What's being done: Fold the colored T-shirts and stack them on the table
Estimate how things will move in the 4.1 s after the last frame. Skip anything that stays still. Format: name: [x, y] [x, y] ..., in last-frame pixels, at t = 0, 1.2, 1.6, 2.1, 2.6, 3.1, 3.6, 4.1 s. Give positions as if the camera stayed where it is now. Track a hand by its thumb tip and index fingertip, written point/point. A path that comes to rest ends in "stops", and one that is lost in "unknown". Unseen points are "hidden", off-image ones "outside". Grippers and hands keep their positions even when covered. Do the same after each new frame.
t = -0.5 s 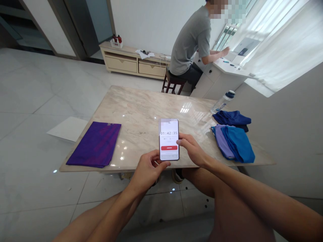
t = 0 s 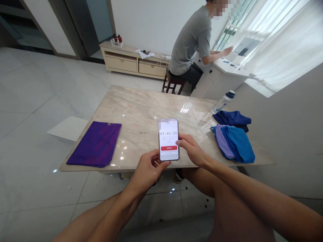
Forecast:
right hand: [175, 143]/[170, 145] [172, 143]/[167, 143] [166, 143]/[164, 143] [170, 140]/[164, 142] [172, 141]/[167, 144] [171, 152]/[165, 143] [170, 141]/[167, 144] [173, 136]/[178, 148]

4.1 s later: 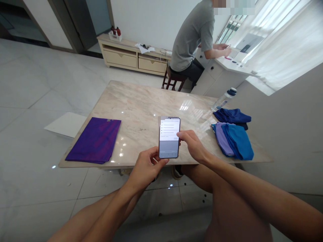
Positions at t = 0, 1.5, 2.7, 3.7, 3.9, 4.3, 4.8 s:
right hand: [175, 132]/[180, 145] [175, 138]/[176, 145] [173, 141]/[169, 144] [172, 140]/[170, 144] [175, 139]/[174, 146] stops

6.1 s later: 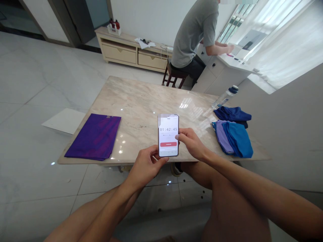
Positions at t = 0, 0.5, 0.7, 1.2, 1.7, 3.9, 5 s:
smartphone: [169, 136] [168, 136] [169, 136] [166, 135] [168, 129] [203, 106] [206, 110]
right hand: [175, 137]/[171, 142] [175, 138]/[171, 142] [175, 137]/[171, 142] [174, 126]/[157, 129] [175, 123]/[159, 125] [199, 108]/[204, 105] unknown

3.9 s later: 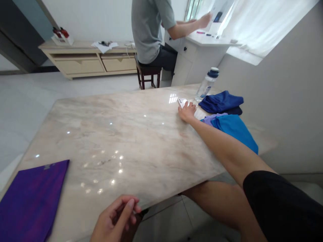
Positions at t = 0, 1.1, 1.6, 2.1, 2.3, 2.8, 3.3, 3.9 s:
purple T-shirt with pink-striped sleeve: [31, 202] [31, 202] [36, 197] outside outside hidden outside [123, 207]

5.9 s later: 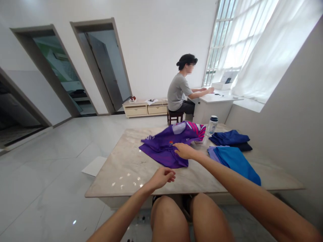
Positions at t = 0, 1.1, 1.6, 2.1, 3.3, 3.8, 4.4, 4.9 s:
purple T-shirt with pink-striped sleeve: [169, 143] [163, 173] [185, 157] [162, 109] [170, 164] [168, 165] [172, 178] [171, 174]
left hand: [176, 174]/[175, 176] [150, 161]/[148, 160] [120, 133]/[116, 133] [110, 72]/[106, 71] [159, 161]/[157, 154] [157, 165]/[155, 158] [155, 176]/[155, 171] [156, 165]/[153, 158]
right hand: [175, 150]/[171, 146] [199, 147]/[190, 146] [260, 92]/[245, 94] unknown

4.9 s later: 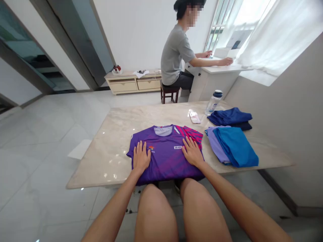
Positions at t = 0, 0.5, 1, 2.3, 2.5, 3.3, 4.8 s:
purple T-shirt with pink-striped sleeve: [165, 157] [163, 164] [167, 162] [169, 166] [167, 161] [168, 162] [165, 154]
left hand: [148, 149]/[145, 142] [129, 166]/[129, 164] [132, 154]/[129, 158] [134, 159]/[132, 159] [124, 160]/[122, 157] [154, 158]/[153, 148] [140, 158]/[142, 156]
right hand: [183, 146]/[183, 138] [189, 160]/[188, 151] [188, 160]/[187, 149] [189, 161]/[189, 150] [188, 160]/[188, 150] [183, 156]/[182, 146] [195, 143]/[192, 143]

